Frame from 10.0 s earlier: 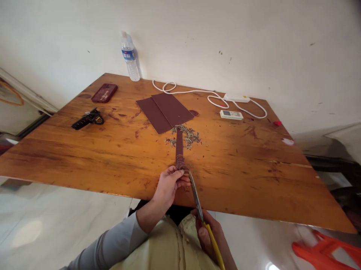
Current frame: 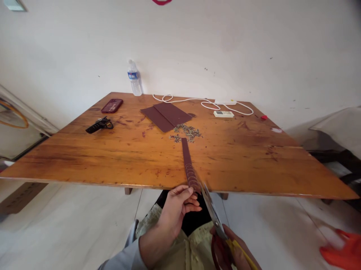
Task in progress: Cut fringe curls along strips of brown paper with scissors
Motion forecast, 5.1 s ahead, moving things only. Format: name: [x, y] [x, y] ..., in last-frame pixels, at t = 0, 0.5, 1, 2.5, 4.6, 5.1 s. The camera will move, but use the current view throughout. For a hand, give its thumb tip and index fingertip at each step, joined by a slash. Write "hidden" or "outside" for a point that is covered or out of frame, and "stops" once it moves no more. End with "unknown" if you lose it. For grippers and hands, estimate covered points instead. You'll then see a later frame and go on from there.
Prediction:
scissors with red and yellow handles: hidden [215, 222] [205, 205] [202, 200] hidden hidden
fringed brown paper strip: [188, 165] [188, 155] [186, 146] stops
left hand: [199, 187]/[193, 193] [201, 168]/[192, 174] [198, 157]/[191, 166] [200, 161]/[193, 166] [201, 158]/[193, 165] [199, 158]/[192, 164]

